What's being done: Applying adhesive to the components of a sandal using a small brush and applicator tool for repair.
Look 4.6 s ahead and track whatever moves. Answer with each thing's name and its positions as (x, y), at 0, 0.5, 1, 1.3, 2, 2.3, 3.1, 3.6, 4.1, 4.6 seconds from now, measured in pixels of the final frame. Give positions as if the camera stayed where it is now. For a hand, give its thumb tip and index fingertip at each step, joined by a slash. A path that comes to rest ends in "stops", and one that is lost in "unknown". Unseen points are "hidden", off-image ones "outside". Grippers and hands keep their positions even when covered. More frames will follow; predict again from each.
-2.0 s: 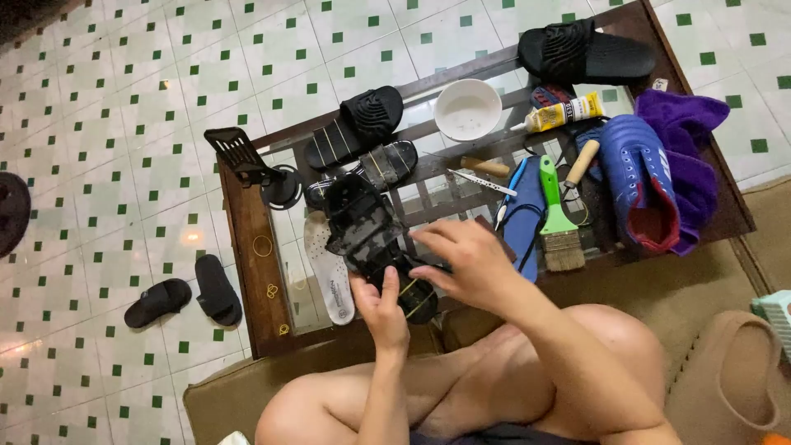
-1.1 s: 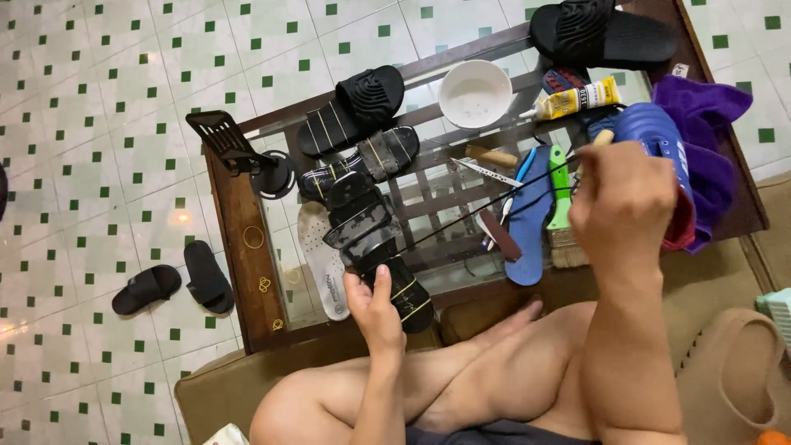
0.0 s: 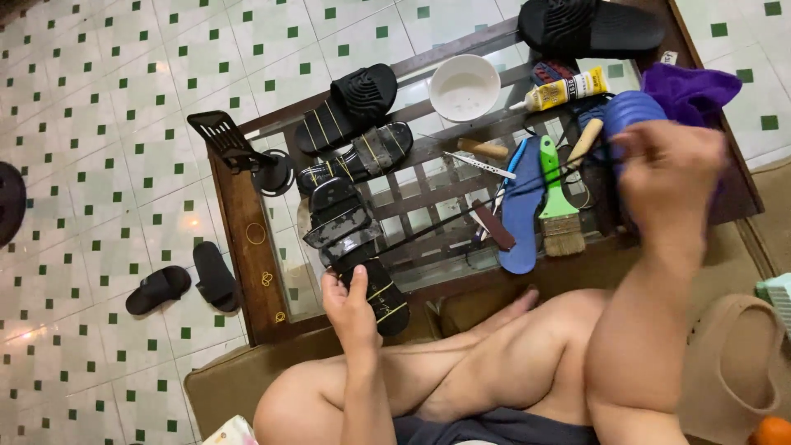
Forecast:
black slide sandal with worn grey strap and rubber bands: (351, 250) (307, 254) (242, 241) (226, 238) (258, 221) (336, 219) (331, 216) (332, 225) stops
black shoelace: (476, 208) (506, 198) (464, 211) (435, 220) (353, 245) (373, 230) (375, 237) stops
green-handled paintbrush: (556, 198) (556, 198) (556, 198) (556, 198) (465, 163) (423, 174) (396, 195) (437, 221) (465, 176) (470, 153)
left hand: (358, 272)/(353, 263) (313, 275)/(303, 263) (272, 275)/(245, 250) (264, 285)/(245, 256) (280, 257)/(259, 232) (345, 244)/(333, 223) (339, 243)/(329, 226) (333, 248)/(329, 238) (335, 250)/(327, 233) (340, 248)/(328, 229)
right hand: (626, 141)/(624, 134) (729, 109)/(722, 122) (626, 180)/(618, 171) (517, 192)/(519, 187) (474, 182)/(483, 167) (436, 190)/(447, 171) (404, 208)/(417, 201) (451, 246)/(451, 234) (477, 201)/(484, 192) (482, 171)/(490, 164)

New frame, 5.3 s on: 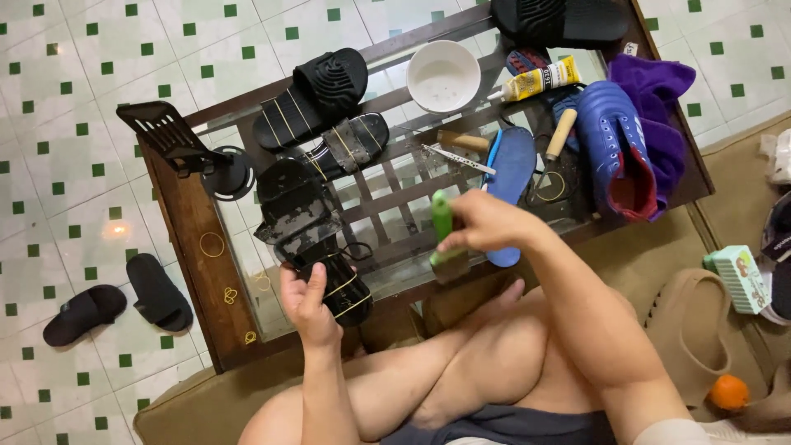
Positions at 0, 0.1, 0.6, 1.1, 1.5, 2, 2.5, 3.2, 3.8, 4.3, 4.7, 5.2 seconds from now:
black slide sandal with worn grey strap and rubber bands: (309, 239) (309, 239) (306, 240) (286, 240) (310, 238) (314, 239) (314, 238) (311, 237) (315, 242) (346, 258) (352, 261) (362, 260)
green-handled paintbrush: (444, 237) (443, 238) (424, 238) (408, 230) (414, 215) (440, 175) (501, 169) (481, 193) (477, 193) (440, 264) (429, 274) (430, 268)
metal tweezers: (461, 159) (461, 159) (461, 159) (461, 159) (461, 159) (461, 159) (461, 159) (429, 175) (431, 172) (381, 202) (404, 208) (404, 236)
left hand: (321, 267)/(304, 247) (319, 267)/(304, 248) (316, 266)/(302, 248) (293, 263)/(284, 252) (322, 266)/(306, 248) (321, 264)/(311, 252) (321, 265)/(312, 254) (325, 261)/(312, 247) (327, 267)/(319, 255) (330, 268)/(353, 250) (343, 269)/(368, 249) (348, 272)/(367, 275)
right hand: (445, 252)/(445, 235) (446, 255)/(449, 239) (422, 254)/(419, 236) (399, 242)/(410, 231) (404, 222)/(415, 214) (429, 174)/(447, 173) (471, 170)/(478, 153) (463, 194)/(466, 190) (462, 192)/(467, 191) (413, 233)/(414, 234) (396, 252)/(402, 251) (393, 262)/(403, 265)

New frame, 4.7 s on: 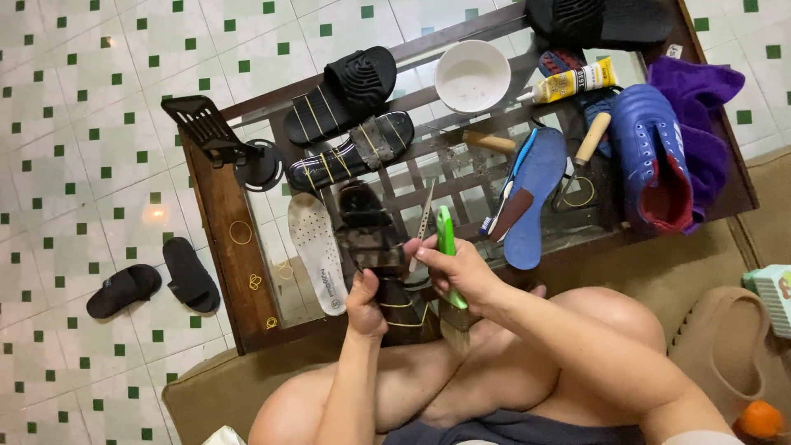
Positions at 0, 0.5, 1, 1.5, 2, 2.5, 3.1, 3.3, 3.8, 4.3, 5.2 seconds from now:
black slide sandal with worn grey strap and rubber bands: (374, 257) (384, 256) (378, 253) (388, 261) (386, 260) (357, 260) (316, 271) (314, 271) (318, 271) stops
black shoelace: hidden hidden (420, 273) (430, 270) (428, 274) (414, 275) (402, 280) stops
green-handled paintbrush: (450, 276) (453, 270) (499, 189) (468, 192) (466, 191) (447, 222) (487, 236) (488, 210) (494, 183) (529, 166) (474, 190)
metal tweezers: (426, 213) (425, 238) (422, 229) (416, 234) (411, 238) (406, 242) (368, 252) stops
blue and white toothbrush: (512, 180) (512, 180) (512, 180) (512, 180) (512, 180) (512, 180) (512, 180) (527, 149) (527, 136) stops
left hand: (366, 265)/(390, 247) (370, 268)/(388, 272) (366, 260)/(392, 245) (377, 271)/(405, 265) (377, 270)/(399, 267) (347, 271)/(366, 258) (309, 295)/(330, 274) (309, 293)/(328, 270) (311, 294)/(332, 271) (311, 295)/(329, 269) (305, 294)/(334, 279)
right hand: (418, 251)/(424, 251) (415, 261)/(425, 265) (508, 146)/(475, 175) (474, 152)/(455, 182) (461, 162)/(452, 183) (435, 227)/(436, 225) (482, 255)/(483, 240) (484, 230)/(475, 211) (471, 194)/(475, 182) (518, 150)/(524, 157) (460, 200)/(474, 190)

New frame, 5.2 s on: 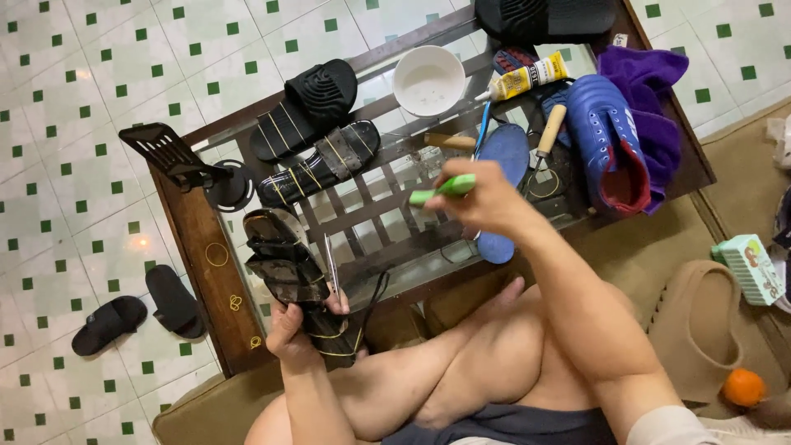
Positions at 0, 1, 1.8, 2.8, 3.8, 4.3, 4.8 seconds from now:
black slide sandal with worn grey strap and rubber bands: (299, 284) (229, 324) (288, 303) (351, 275) (361, 266) (353, 266) (350, 264)
black shoelace: (377, 290) (362, 338) hidden hidden hidden hidden hidden
green-handled paintbrush: (436, 195) (426, 196) (438, 201) (515, 180) stops
metal tweezers: (331, 266) (287, 292) (324, 275) hidden (397, 256) (394, 258) (396, 277)
left hand: (285, 311)/(313, 293) (239, 346)/(268, 342) (284, 325)/(299, 292) (340, 289)/(361, 277) (359, 280)/(354, 311) (358, 288)/(369, 307) (353, 282)/(345, 267)
right hand: (428, 206)/(441, 195) (419, 200)/(425, 194) (431, 201)/(433, 193) (386, 247)/(384, 276) (381, 279)/(388, 282) (382, 281)/(387, 286) (383, 299)/(386, 308)

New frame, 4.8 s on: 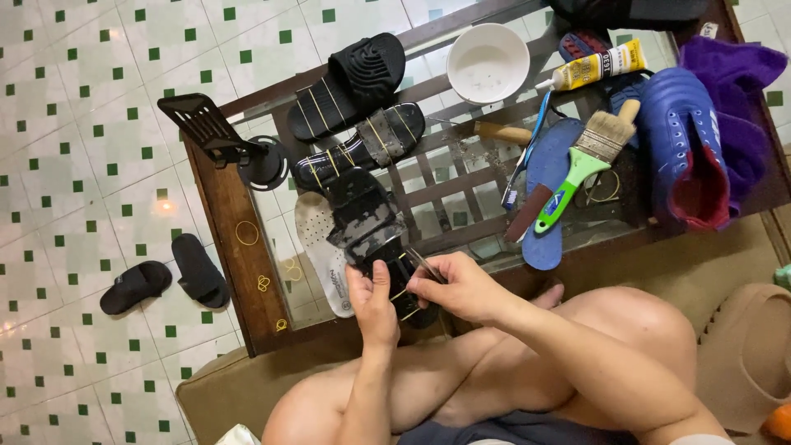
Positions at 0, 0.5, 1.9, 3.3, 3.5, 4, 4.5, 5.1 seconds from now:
black slide sandal with worn grey strap and rubber bands: (377, 246) (384, 250) (394, 268) (384, 262) (384, 261) (388, 263) stops
metal tweezers: (425, 265) (435, 263) (426, 301) (421, 277) (422, 276) (418, 275) (421, 272) (419, 284)
left hand: (379, 265)/(372, 248) (406, 274)/(378, 250) (410, 298)/(385, 270) (400, 285)/(381, 272) (400, 284)/(381, 270) (403, 284)/(384, 265) (399, 286)/(384, 265) (395, 286)/(381, 263)
right hand: (410, 287)/(412, 296) (426, 285)/(420, 283) (431, 301)/(426, 288) (438, 279)/(443, 281) (438, 278)/(443, 281) (435, 277)/(440, 280) (437, 275)/(438, 278) (433, 286)/(440, 285)

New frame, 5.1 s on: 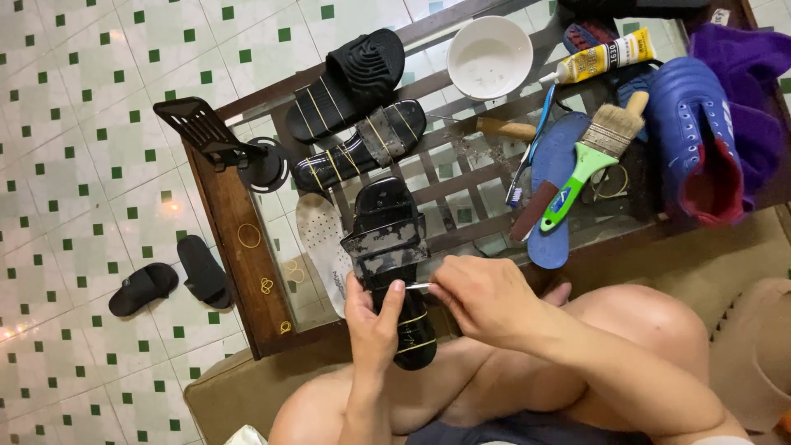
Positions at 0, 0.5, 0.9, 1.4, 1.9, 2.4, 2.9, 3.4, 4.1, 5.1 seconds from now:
metal tweezers: (420, 286) (421, 292) (422, 281) (429, 271) (424, 280) (423, 271) (431, 272) (424, 277) (428, 279) (428, 273)
right hand: (435, 288)/(441, 287) (435, 295)/(442, 290) (437, 282)/(441, 280) (450, 275)/(451, 272) (439, 284)/(448, 281) (450, 270)/(445, 260) (450, 277)/(451, 272) (438, 282)/(442, 279) stops

